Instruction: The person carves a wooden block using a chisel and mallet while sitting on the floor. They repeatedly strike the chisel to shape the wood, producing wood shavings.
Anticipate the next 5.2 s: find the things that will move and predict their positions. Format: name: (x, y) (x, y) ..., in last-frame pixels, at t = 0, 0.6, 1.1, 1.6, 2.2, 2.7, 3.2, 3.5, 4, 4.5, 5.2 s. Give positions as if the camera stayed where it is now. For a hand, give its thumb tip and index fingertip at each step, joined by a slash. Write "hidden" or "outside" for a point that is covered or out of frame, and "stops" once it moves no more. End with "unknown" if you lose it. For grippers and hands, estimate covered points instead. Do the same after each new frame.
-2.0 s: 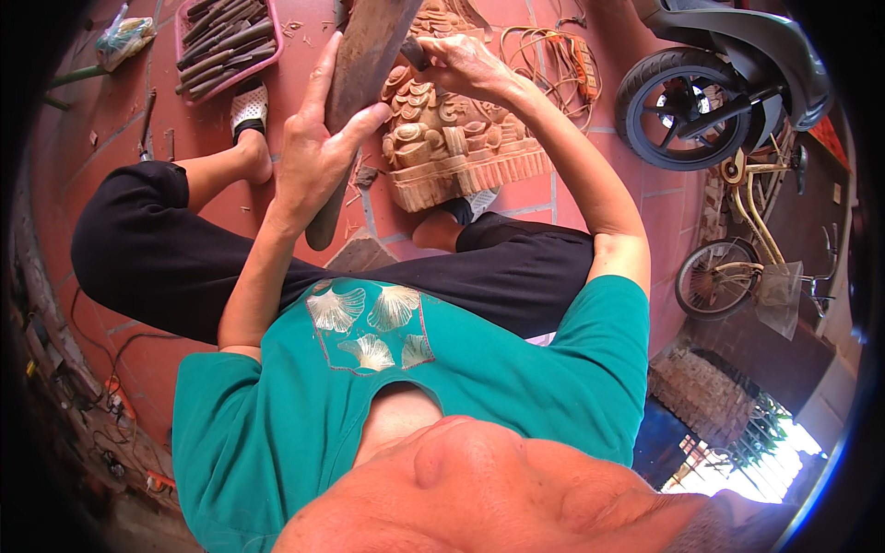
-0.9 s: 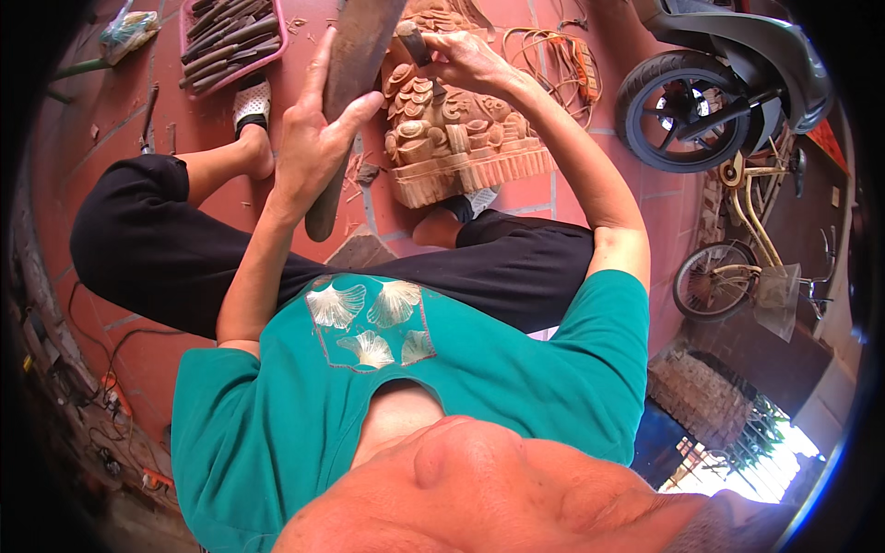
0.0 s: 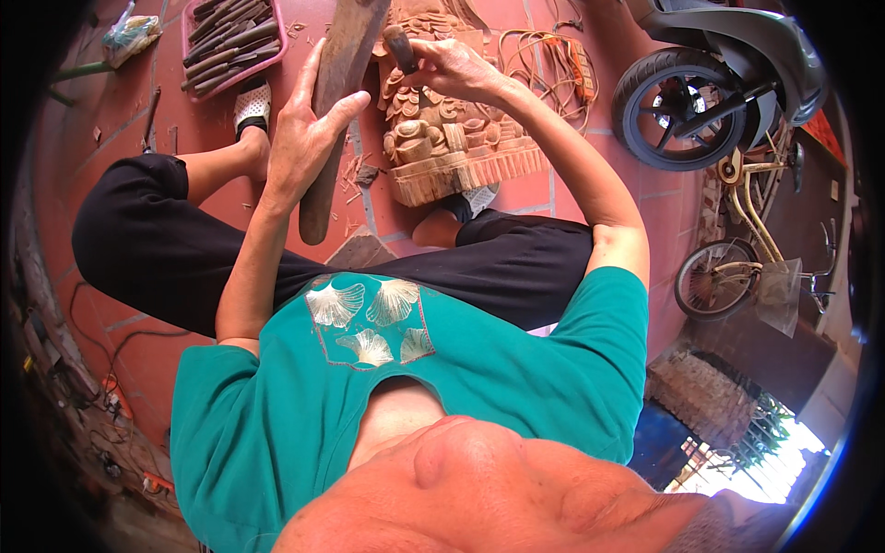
long flat wooden mallet: (339, 88) (347, 94) (359, 98) (356, 94) (350, 94) (352, 95) (355, 94) (345, 95) (347, 94) (359, 100) (383, 92)
chisel with dark handle: (405, 58) (419, 69) (415, 81) (416, 79) (409, 61) (420, 60) (410, 75) (408, 67) (439, 38) (465, 43) (454, 53)
left hand: (365, 93)/(328, 41) (376, 106)/(339, 47) (392, 122)/(341, 45) (384, 130)/(337, 48) (376, 114)/(335, 45) (379, 117)/(340, 54) (380, 121)/(339, 49) (371, 116)/(328, 49) (371, 113)/(336, 60) (384, 119)/(350, 62) (402, 125)/(371, 57)
right hand: (402, 82)/(400, 61) (417, 94)/(414, 71) (417, 102)/(407, 81) (418, 98)/(417, 80) (405, 85)/(408, 63) (408, 85)/(414, 61) (405, 94)/(402, 69) (404, 90)/(404, 67) (425, 63)/(431, 48) (454, 66)/(445, 45) (446, 72)/(442, 58)

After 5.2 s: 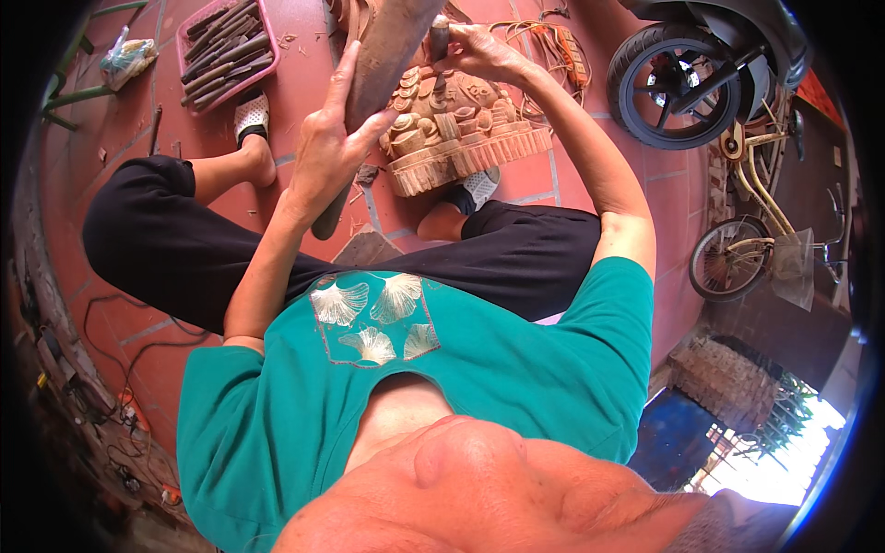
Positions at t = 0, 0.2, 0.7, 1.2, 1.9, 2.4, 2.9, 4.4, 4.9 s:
long flat wooden mallet: (369, 86) (369, 89) (380, 94) (317, 139) (321, 44) (396, 45) (400, 50) (408, 54) (414, 53)
chisel with dark handle: (438, 46) (440, 48) (487, 32) (571, 93) (525, 71) (506, 75) (481, 69) (488, 65) (486, 62)
left hand: (389, 115)/(355, 54) (381, 122)/(353, 56) (400, 110)/(371, 50) (334, 78)/(337, 78) (388, 20)/outside (444, 56)/(440, 28) (442, 61)/(437, 34) (444, 69)/(439, 33) (444, 71)/(453, 11)
right hand: (432, 65)/(428, 52) (431, 66)/(429, 52) (476, 45)/(475, 35) (565, 72)/(582, 52) (510, 71)/(517, 47) (486, 80)/(494, 74) (461, 77)/(469, 76) (462, 71)/(481, 57) (460, 67)/(477, 54)

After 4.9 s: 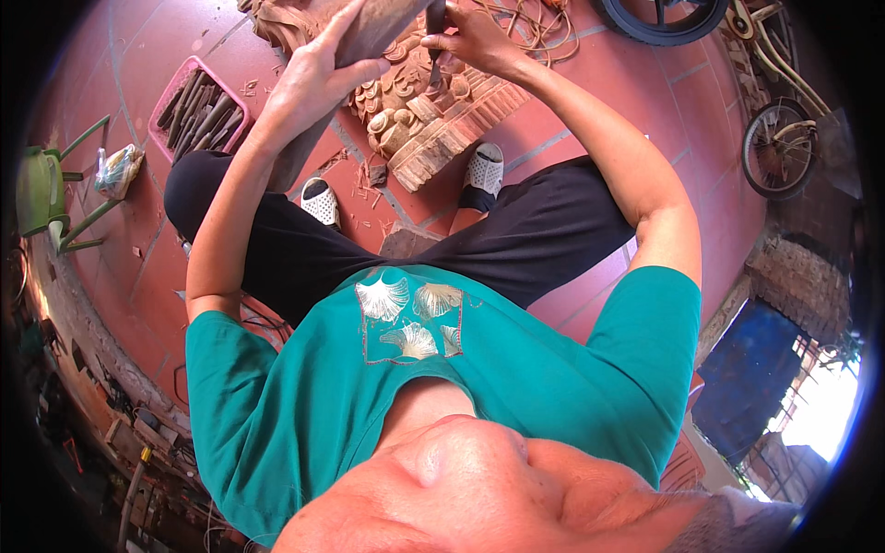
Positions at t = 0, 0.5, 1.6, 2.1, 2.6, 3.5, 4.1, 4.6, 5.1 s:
long flat wooden mallet: (346, 62) (335, 73) (320, 70) (322, 73) (317, 75) (332, 69) (333, 77) (337, 78) (360, 71)
chisel with dark handle: (436, 28) (424, 32) (409, 37) (400, 41) (408, 36) (424, 32) (443, 40) (445, 47) (442, 54)
left hand: (382, 65)/(362, 2) (368, 63)/(353, 4) (363, 50)/outside (353, 67)/(335, 6) (354, 61)/outside (370, 60)/outside (373, 63)/outside (376, 67)/outside (382, 87)/(381, 14)
right hand: (410, 44)/(424, 23) (408, 47)/(417, 24) (398, 57)/(399, 31) (397, 61)/(398, 38) (400, 55)/(403, 32) (409, 53)/(418, 27) (417, 57)/(427, 54) (420, 63)/(426, 60) (420, 74)/(429, 66)

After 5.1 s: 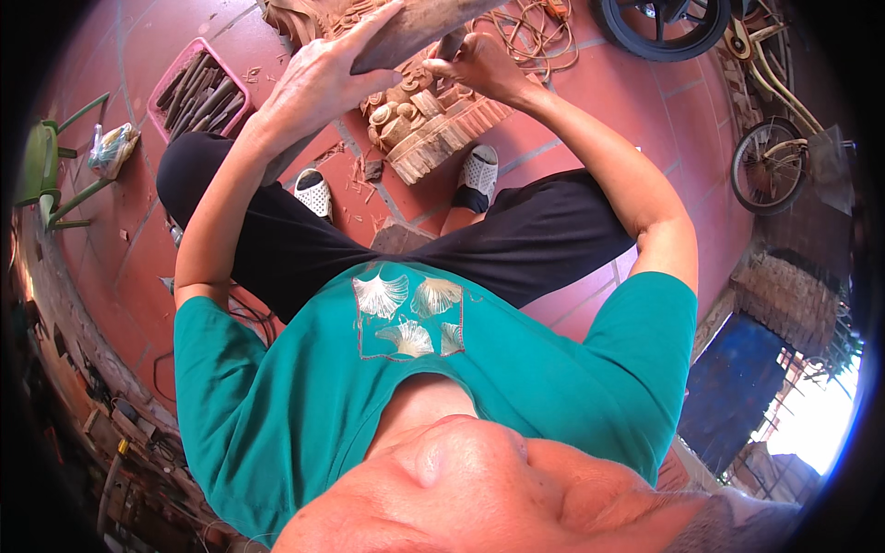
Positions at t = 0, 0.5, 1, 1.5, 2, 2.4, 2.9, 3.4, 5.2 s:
long flat wooden mallet: (371, 58) (372, 56) (382, 42) (402, 55) (402, 56) (399, 45) (416, 49) (421, 71) (417, 88)
chisel with dark handle: (448, 51) (452, 52) (462, 62) (456, 72) (467, 75) (484, 75) (477, 77) (471, 87) (479, 101)
left hand: (391, 76)/(397, 6) (392, 76)/(398, 6) (408, 62)/outside (418, 83)/outside (410, 81)/(426, 10) (412, 71)/outside (426, 84)/outside (426, 96)/(465, 25) (426, 110)/(476, 40)
right hand: (425, 69)/(434, 63) (429, 66)/(438, 66) (440, 67)/(446, 64) (431, 71)/(438, 72) (443, 76)/(448, 74) (468, 70)/(466, 73) (454, 75)/(457, 76) (450, 83)/(460, 80) (456, 89)/(463, 79)

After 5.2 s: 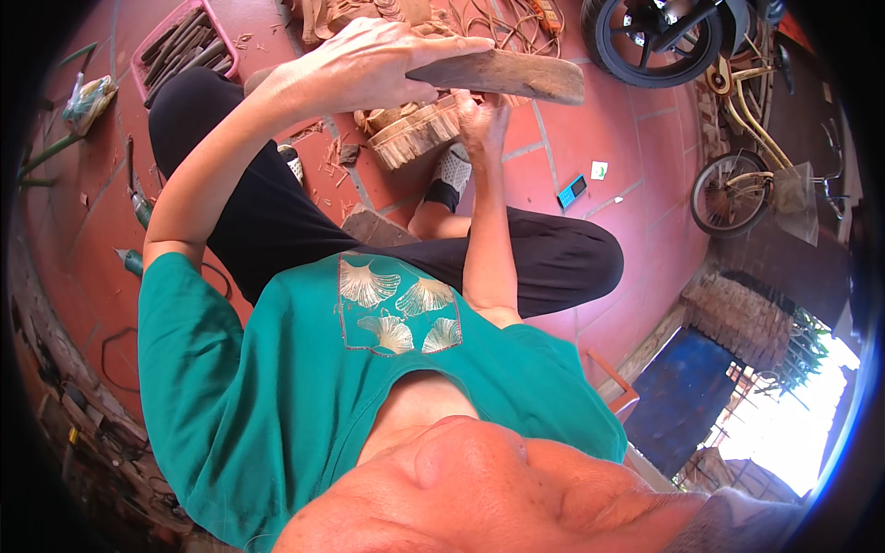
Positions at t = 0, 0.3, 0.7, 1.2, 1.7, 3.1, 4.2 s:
long flat wooden mallet: (431, 69) (436, 41) (429, 53) (416, 43) (427, 25) (410, 10) (388, 9)
chisel with dark handle: (473, 95) (475, 78) (463, 80) (472, 75) (453, 65) (450, 53) (468, 59)
left hand: (435, 92)/(499, 35) (431, 68)/(493, 7) (426, 75)/(490, 20) (419, 69)/(470, 10) (429, 57)/outside (417, 38)/outside (392, 35)/outside
right hand: (453, 80)/(461, 73) (447, 76)/(452, 75) (441, 75)/(453, 71) (447, 72)/(452, 70) (434, 64)/(444, 61) (430, 54)/(439, 53) (444, 60)/(454, 62)

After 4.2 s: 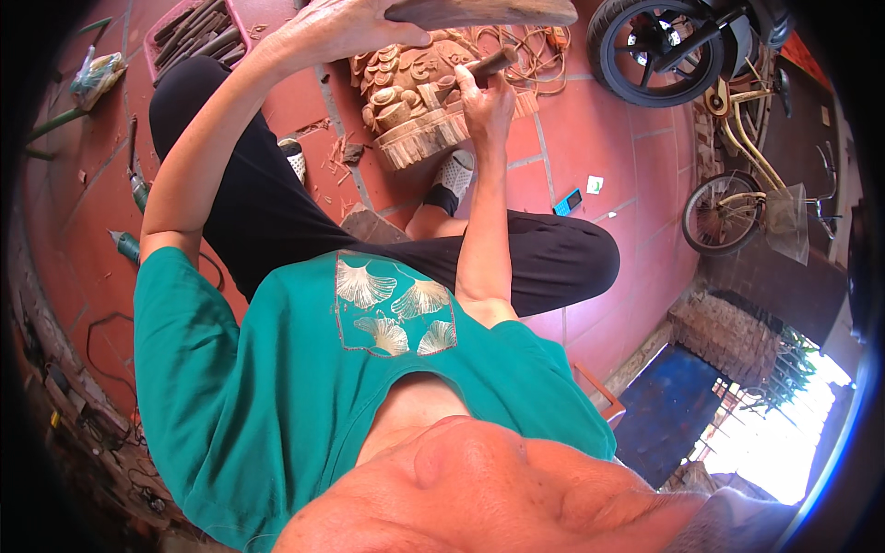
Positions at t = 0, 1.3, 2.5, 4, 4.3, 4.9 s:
long flat wooden mallet: (415, 12) (454, 59) (451, 27) (420, 36) (436, 14) (416, 10)
chisel with dark handle: (481, 69) (477, 100) (476, 78) (458, 66) (460, 58) (461, 57)
left hand: (417, 38)/outside (441, 82)/(507, 30) (456, 57)/outside (412, 66)/(410, 19) (440, 45)/outside (424, 36)/outside
right hand: (458, 68)/(467, 71) (454, 88)/(459, 84) (450, 79)/(458, 76) (442, 58)/(450, 62) stops

